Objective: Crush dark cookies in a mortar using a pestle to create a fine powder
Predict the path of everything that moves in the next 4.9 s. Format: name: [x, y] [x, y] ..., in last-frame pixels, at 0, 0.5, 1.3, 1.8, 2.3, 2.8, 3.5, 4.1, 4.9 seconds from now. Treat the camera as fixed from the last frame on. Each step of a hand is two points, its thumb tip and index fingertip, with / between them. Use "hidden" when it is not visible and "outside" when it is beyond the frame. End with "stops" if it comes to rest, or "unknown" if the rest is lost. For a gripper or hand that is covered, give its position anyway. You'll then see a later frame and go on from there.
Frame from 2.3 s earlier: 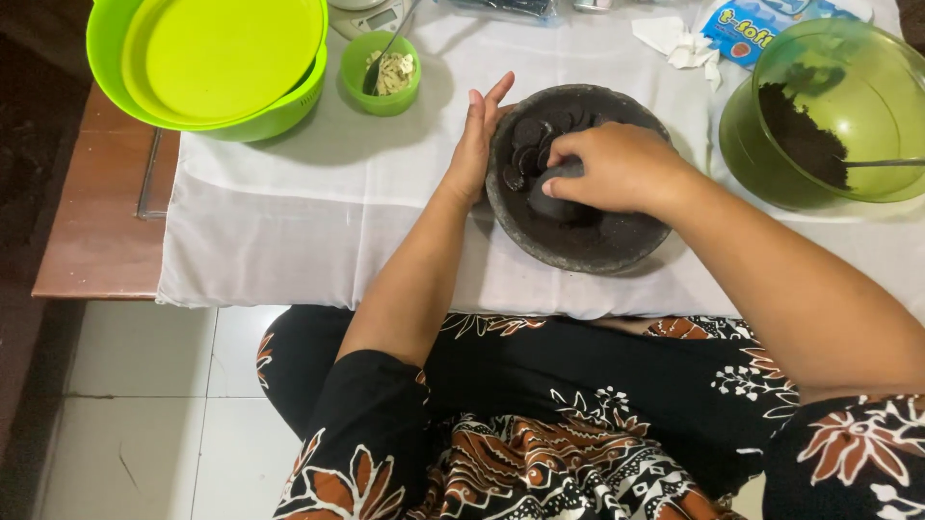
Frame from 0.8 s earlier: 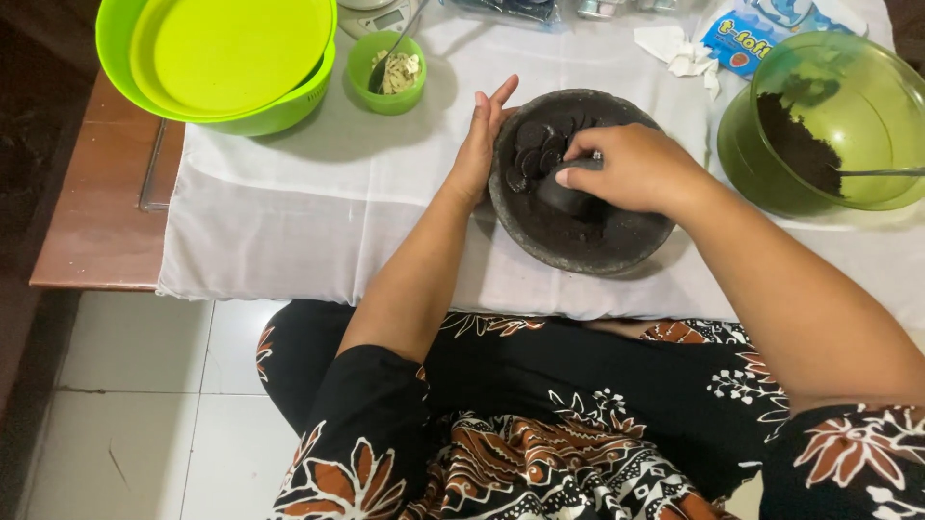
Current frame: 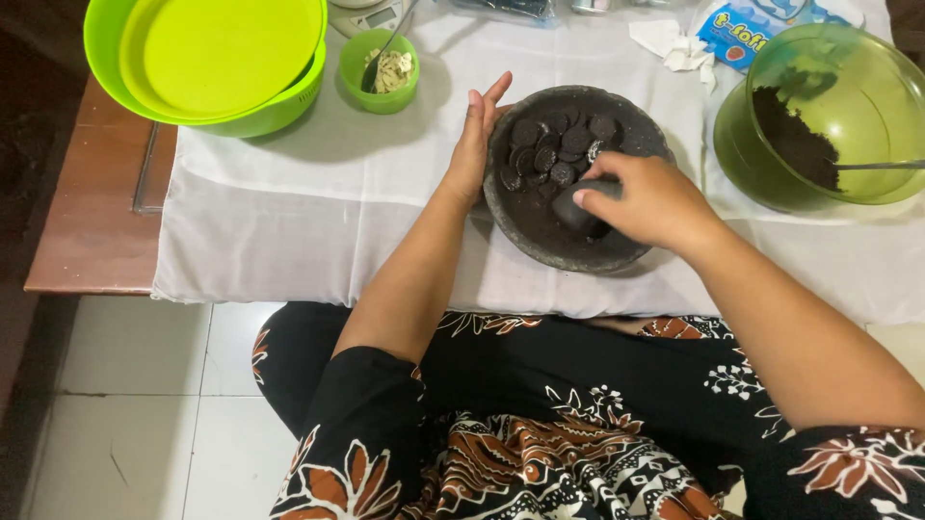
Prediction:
dark stone pestle: [584, 204] [562, 180] [546, 201] [599, 222] [563, 224] [620, 158] [594, 200] [563, 208] [567, 178]
right hand: [588, 202]/[595, 188] [569, 174]/[577, 161] [544, 199]/[549, 181] [602, 231]/[602, 206] [566, 234]/[571, 204] [630, 153]/[633, 138] [597, 196]/[605, 183] [565, 217]/[582, 194] [566, 177]/[576, 159]

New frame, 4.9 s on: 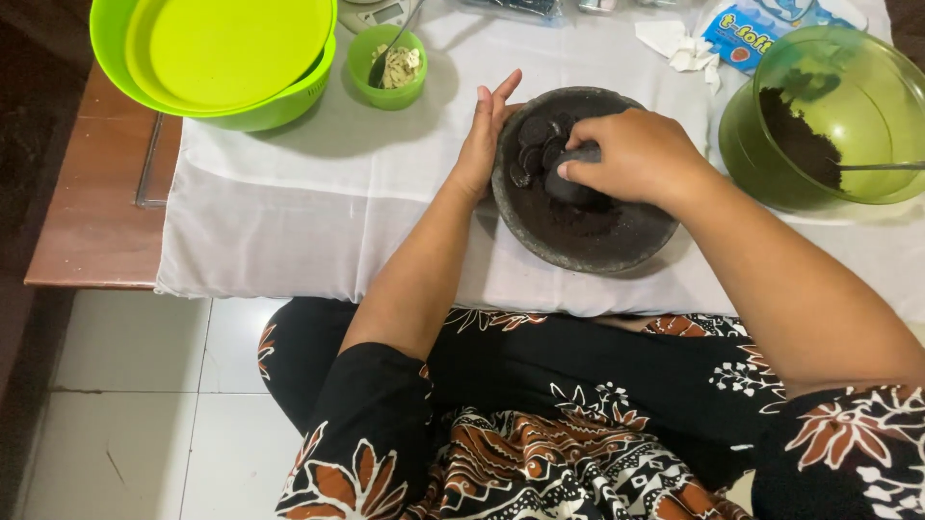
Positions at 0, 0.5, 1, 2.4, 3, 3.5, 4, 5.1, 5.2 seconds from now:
dark stone pestle: [572, 173] [557, 194] [576, 190] [617, 182] [602, 187] [597, 193] [598, 175] [584, 186] [585, 181]
right hand: [572, 172]/[582, 155] [561, 202]/[564, 180] [581, 191]/[589, 173] [631, 175]/[630, 167] [607, 179]/[613, 172] [596, 188]/[605, 176] [600, 172]/[611, 159] [588, 189]/[597, 166] [597, 177]/[600, 168]

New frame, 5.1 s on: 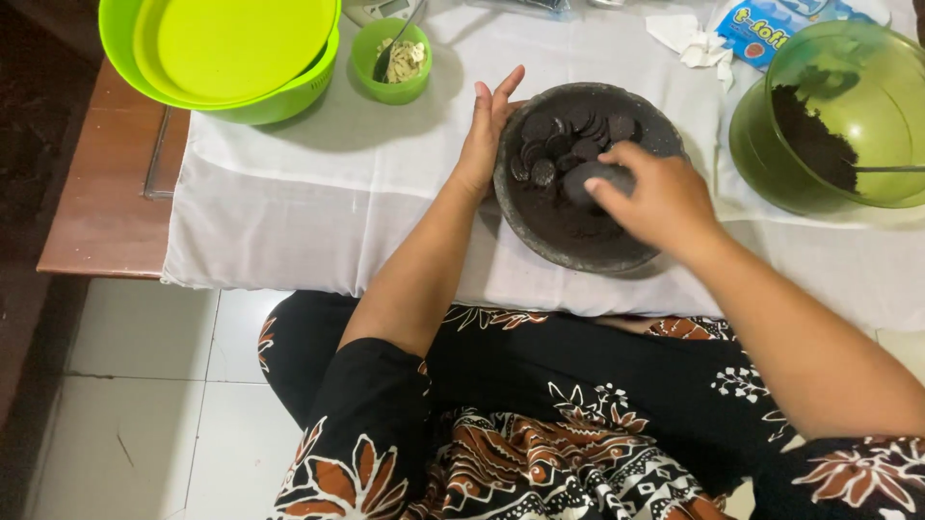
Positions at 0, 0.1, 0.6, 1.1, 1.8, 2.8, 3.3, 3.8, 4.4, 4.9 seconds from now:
dark stone pestle: [594, 183] [595, 178] [573, 200] [573, 195] [638, 194] [554, 197] [562, 218] [644, 181] [602, 179] [635, 164]
right hand: [599, 186]/[608, 163] [608, 174]/[611, 165] [575, 209]/[588, 184] [571, 185]/[581, 178] [648, 192]/[652, 177] [557, 198]/[571, 178] [564, 221]/[571, 201] [657, 173]/[662, 158] [610, 174]/[617, 152] [643, 157]/[647, 139]

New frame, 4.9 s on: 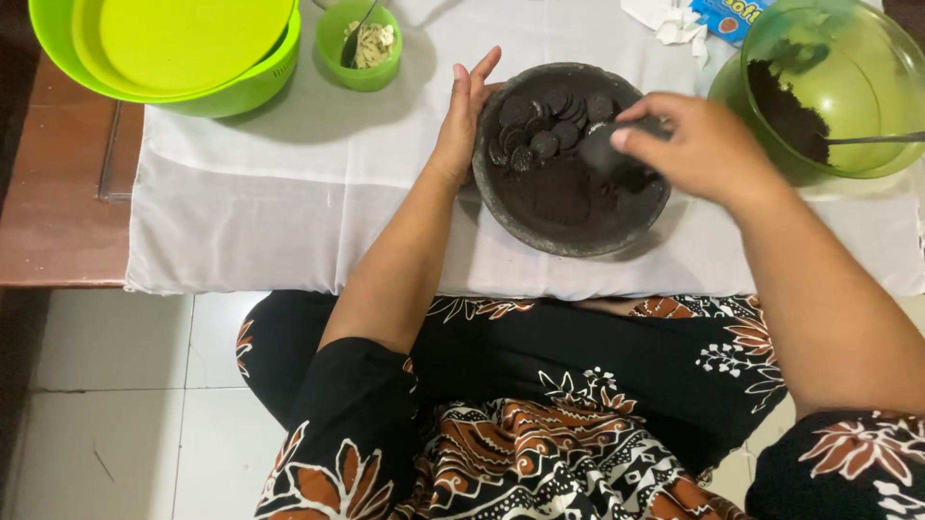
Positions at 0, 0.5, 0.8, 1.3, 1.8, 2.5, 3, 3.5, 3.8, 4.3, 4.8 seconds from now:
dark stone pestle: [614, 146] [616, 175] [599, 185] [577, 185] [556, 179] [569, 174] [550, 166] [541, 176] [548, 190] [560, 197] [631, 176]
right hand: [622, 139]/[626, 120] [623, 168]/[628, 160] [603, 189]/[612, 165] [582, 193]/[595, 168] [561, 191]/[573, 162] [571, 173]/[581, 151] [550, 167]/[559, 145] [546, 171]/[552, 152] [548, 193]/[556, 170] [569, 204]/[582, 178] [643, 155]/[652, 149]

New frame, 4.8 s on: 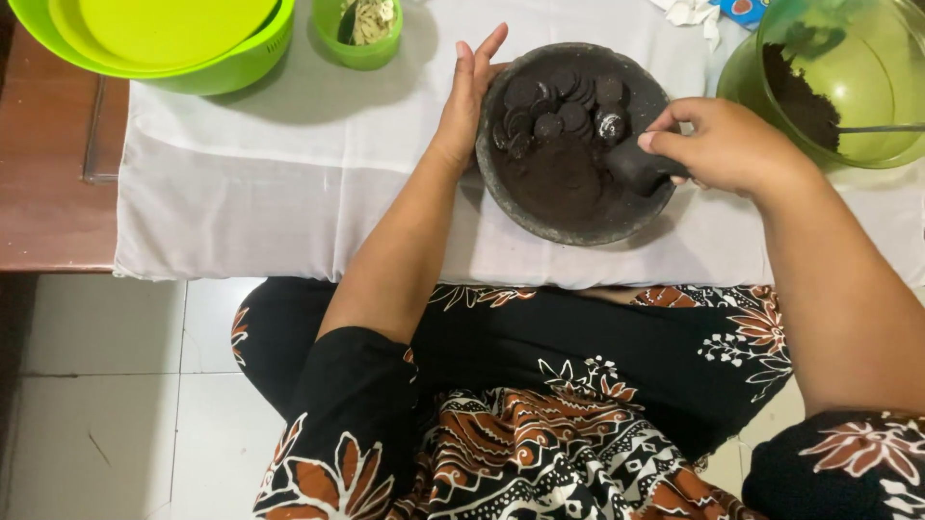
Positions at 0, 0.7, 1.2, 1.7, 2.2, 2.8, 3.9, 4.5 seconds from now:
dark stone pestle: [640, 160] [602, 144] [567, 175] [552, 170] [544, 184] [625, 183] [624, 138] [585, 168]
right hand: [655, 138]/[663, 133] [615, 135]/[617, 121] [574, 188]/[582, 150] [557, 171]/[560, 149] [543, 180]/[552, 157] [633, 190]/[635, 163] [632, 129]/[637, 116] [589, 164]/[601, 143]

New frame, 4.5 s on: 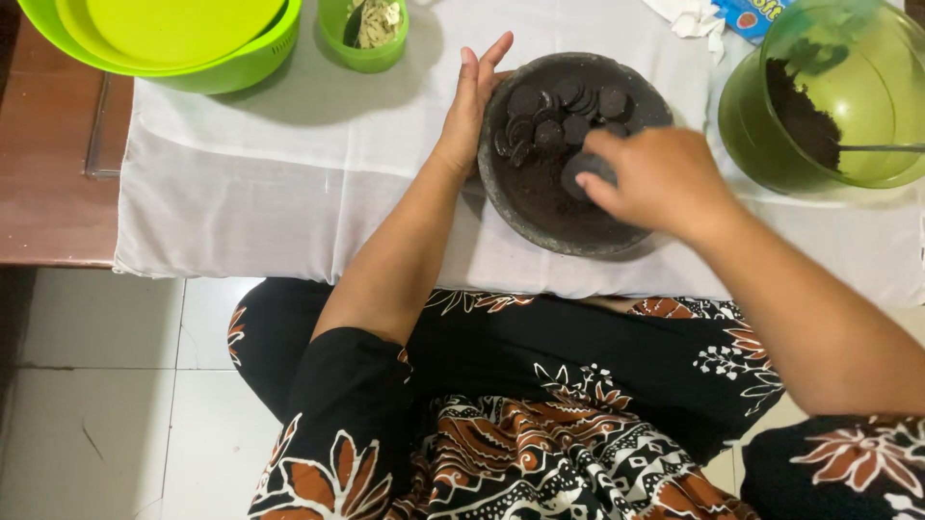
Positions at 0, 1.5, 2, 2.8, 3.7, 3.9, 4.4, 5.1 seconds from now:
dark stone pestle: [585, 175] [569, 149] [580, 165] [557, 197] [554, 175] [573, 151] [542, 163] [625, 175]
right hand: [589, 171]/[601, 150] [572, 146]/[581, 131] [582, 165]/[588, 148] [560, 203]/[577, 184] [562, 185]/[580, 158] [585, 141]/[588, 134] [562, 162]/[568, 147] [579, 186]/[586, 159]

